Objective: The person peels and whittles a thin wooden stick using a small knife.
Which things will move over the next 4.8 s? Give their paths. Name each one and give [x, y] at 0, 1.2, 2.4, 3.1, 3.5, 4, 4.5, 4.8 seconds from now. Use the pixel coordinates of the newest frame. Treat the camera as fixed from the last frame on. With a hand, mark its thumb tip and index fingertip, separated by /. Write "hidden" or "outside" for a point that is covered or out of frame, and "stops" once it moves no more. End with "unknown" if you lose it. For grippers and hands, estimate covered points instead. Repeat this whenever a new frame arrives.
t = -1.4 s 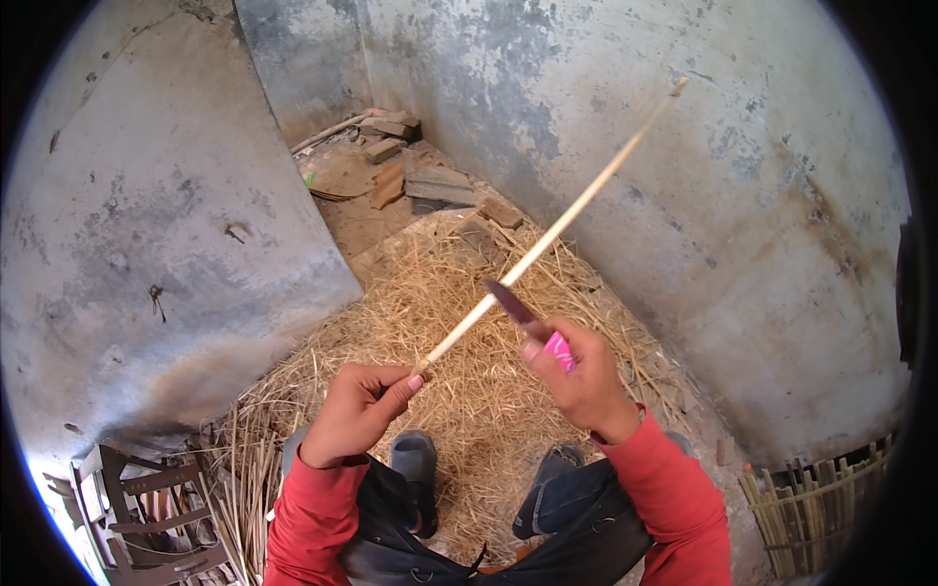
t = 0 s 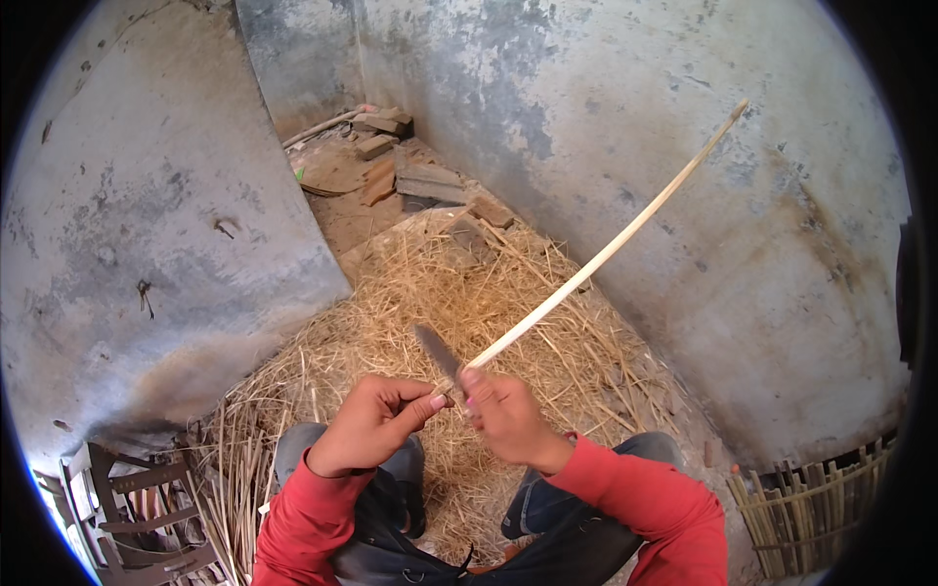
thin pale wooden stick: [551, 303] [533, 307] [526, 295] [537, 312] [533, 313] [537, 307] [508, 341] [491, 360]
small knife with pink handle: [457, 375] [455, 366] [451, 373] [601, 262] [524, 315] [454, 366] [557, 313] [553, 320]
left hand: [438, 401]/[445, 409] [436, 398]/[445, 404] [441, 390]/[437, 384] [429, 401]/[439, 418] [429, 400]/[436, 420] [432, 400]/[435, 419] [455, 419]/[440, 353] [628, 568]/[697, 531]
right hand: [467, 373]/[461, 405] [458, 376]/[460, 395] [451, 394]/[460, 394] [600, 276]/[587, 302] [533, 321]/[534, 342] [458, 378]/[463, 389] [518, 325]/[518, 335] [512, 336]/[509, 338]

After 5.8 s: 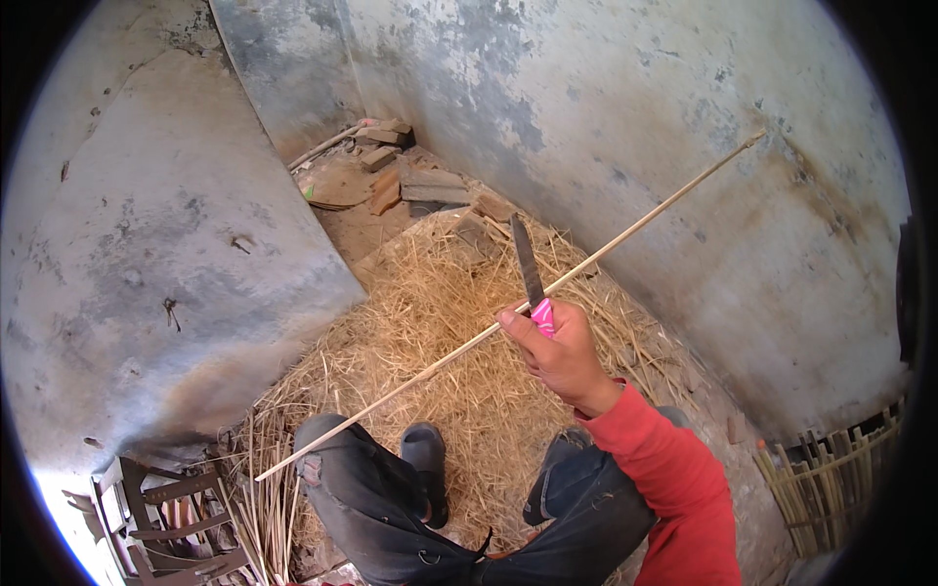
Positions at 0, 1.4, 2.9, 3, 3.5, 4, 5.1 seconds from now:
thin pale wooden stick: [498, 325] [502, 281] [499, 295] [502, 292] [505, 301] [520, 300] [523, 301]
small knife with pink handle: [536, 294] [484, 311] [468, 332] [454, 350] [457, 354] [445, 385] [560, 251]
left hand: outside [435, 395]/[434, 381] [437, 391]/[440, 379] [436, 390]/[439, 378] [442, 399]/[441, 380] [441, 403]/[442, 390] [435, 400]/[439, 404]
right hand: [504, 316]/[506, 331] [491, 312]/[507, 340] [475, 334]/[490, 355] [458, 355]/[474, 373] [456, 364]/[458, 381] [451, 396]/[462, 395] [565, 256]/[564, 283]

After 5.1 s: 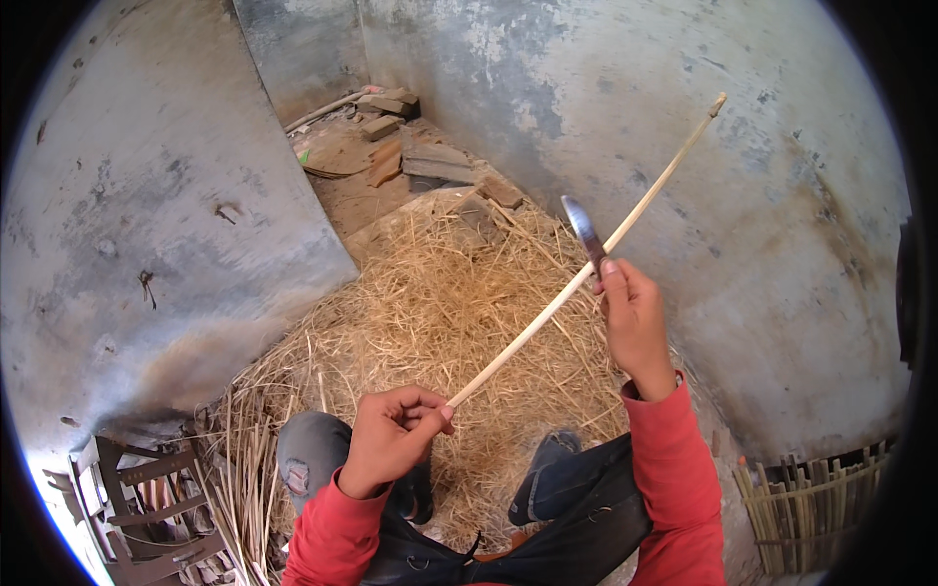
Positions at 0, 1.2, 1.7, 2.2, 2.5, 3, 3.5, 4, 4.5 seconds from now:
thin pale wooden stick: [553, 308] [532, 292] [531, 305] [524, 299] [523, 300] [512, 287] [513, 293] [517, 301] [514, 313]
small knife with pink handle: [599, 259] [460, 371] [560, 275] [446, 385] [522, 287] [495, 313] [444, 382] [441, 394] [471, 369]
left hand: [446, 410]/[449, 414] [442, 409]/[435, 403] [447, 421]/[439, 410] [441, 410]/[429, 404] [439, 415]/[428, 408] [436, 409]/[426, 405] [438, 407]/[417, 374] [441, 418]/[410, 359] [442, 410]/[404, 350]
right hand: [606, 266]/[598, 293] [466, 377]/[476, 386] [560, 284]/[564, 313] [452, 387]/[468, 398] [532, 294]/[537, 317] [503, 316]/[516, 345] [448, 388]/[466, 405] [445, 394]/[457, 418] [448, 392]/[462, 401]

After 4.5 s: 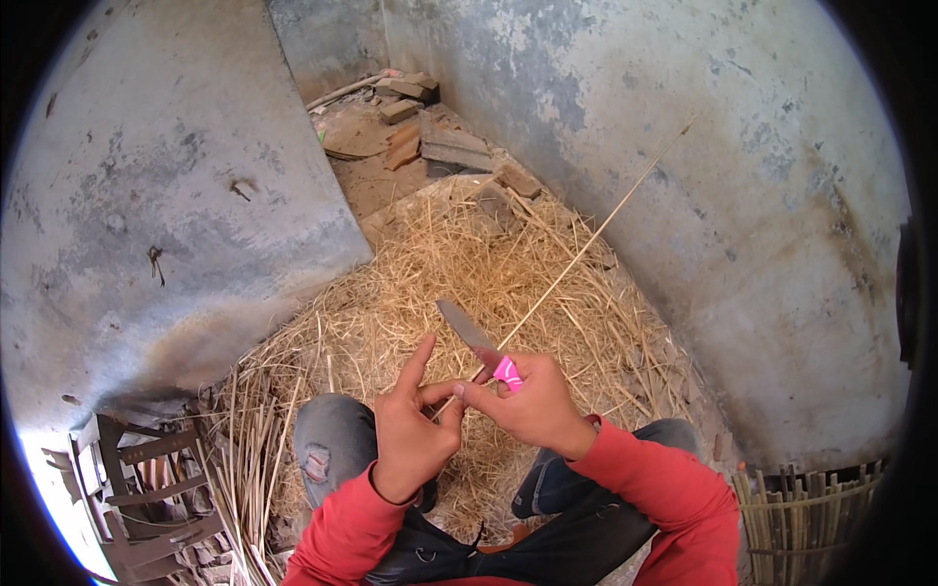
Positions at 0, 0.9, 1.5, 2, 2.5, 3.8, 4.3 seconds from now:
thin pale wooden stick: [538, 303] [541, 288] [532, 288] [547, 294] [545, 293] [554, 285] [564, 291]
small knife with pink handle: [492, 359] [525, 342] [484, 385] [511, 338] [478, 369] [527, 323] [550, 316]
left hand: [460, 400]/[424, 337] [467, 394]/[434, 335] [459, 387]/[429, 324] [471, 396]/[433, 334] [466, 396]/[399, 326] [465, 395]/[443, 338] [468, 402]/[474, 376]
right hand: [468, 381]/[481, 391] [506, 369]/[518, 351] [480, 403]/[491, 394] [513, 347]/[523, 366] [480, 376]/[485, 395] [524, 336]/[527, 334] [510, 344]/[531, 352]

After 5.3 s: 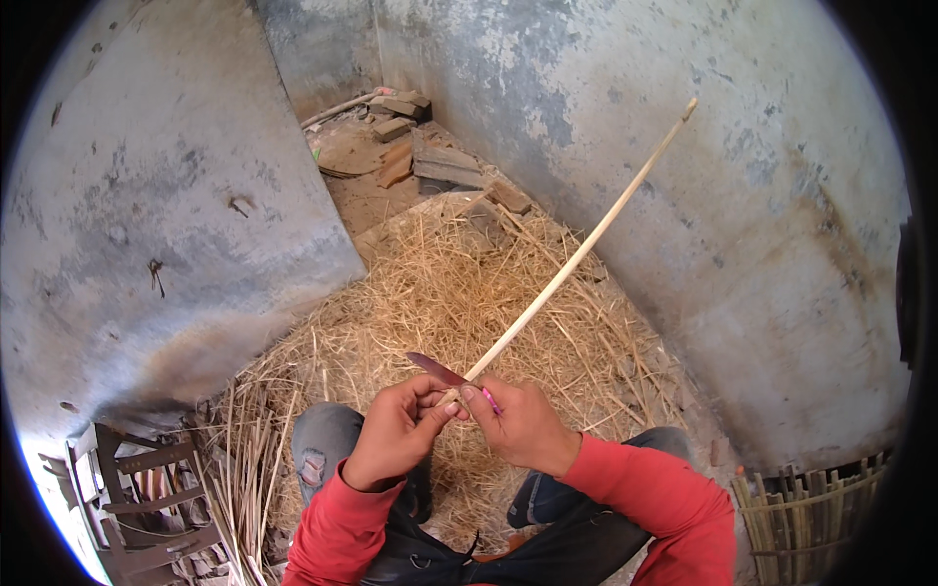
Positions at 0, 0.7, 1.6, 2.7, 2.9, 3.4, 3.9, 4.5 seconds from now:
thin pale wooden stick: [544, 296] [536, 293] [543, 302] [548, 303] [548, 301] [537, 290] [531, 282] [544, 299]
small knife with pink handle: [462, 384] [476, 371] [547, 299] [473, 375] [467, 382] [509, 323] [541, 292] [453, 390]
left hand: [452, 407]/[457, 385] [448, 409]/[452, 391] [446, 408]/[461, 401] [448, 403]/[458, 402] [447, 404]/[460, 405] [444, 400]/[464, 399] [438, 400]/[460, 400] [445, 405]/[455, 415]
right hand: [471, 381]/[483, 391] [481, 373]/[497, 389] [536, 316]/[542, 338] [476, 380]/[484, 392] [469, 388]/[476, 398] [518, 325]/[520, 351] [544, 304]/[545, 335] [462, 398]/[474, 413]

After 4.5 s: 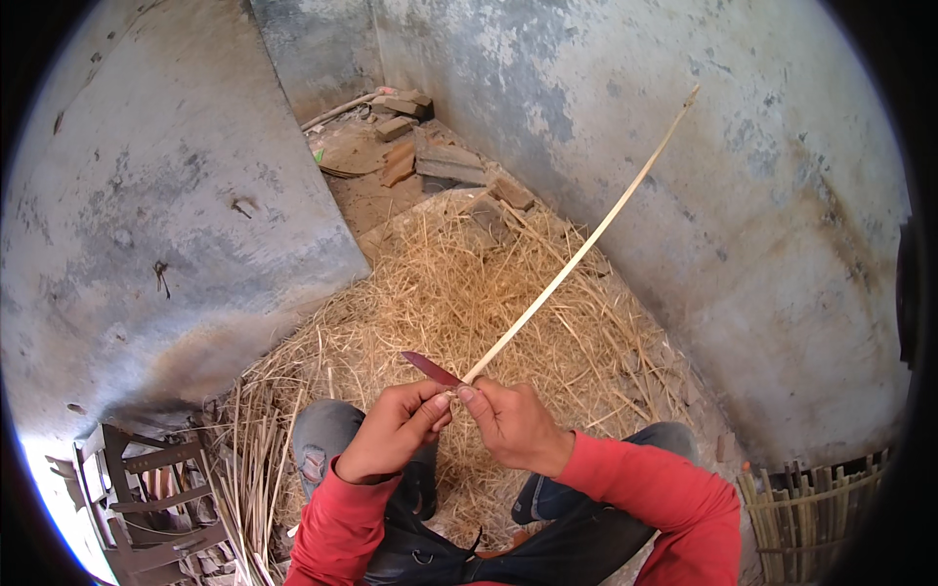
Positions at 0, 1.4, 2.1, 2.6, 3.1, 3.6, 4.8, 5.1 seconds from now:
thin pale wooden stick: [547, 293] [484, 268] [554, 294] [577, 304] [544, 290] [548, 301] [539, 293] [533, 298]
small knife with pink handle: [456, 384] [453, 445] [536, 327] [655, 266] [537, 329] [586, 260] [551, 294] [531, 310]
left hand: [447, 399]/[458, 409] [423, 370]/[434, 362] [457, 398]/[468, 398] [461, 418]/[466, 419] [463, 405]/[467, 387] [456, 422]/[461, 402] [449, 414]/[453, 402] [449, 413]/[452, 404]
right hand: [464, 392]/[478, 408] [465, 453]/[463, 452] [501, 353]/[500, 341] [622, 261]/[614, 272] [516, 337]/[516, 341] [595, 268]/[590, 301] [568, 291]/[569, 335] [543, 313]/[554, 355]

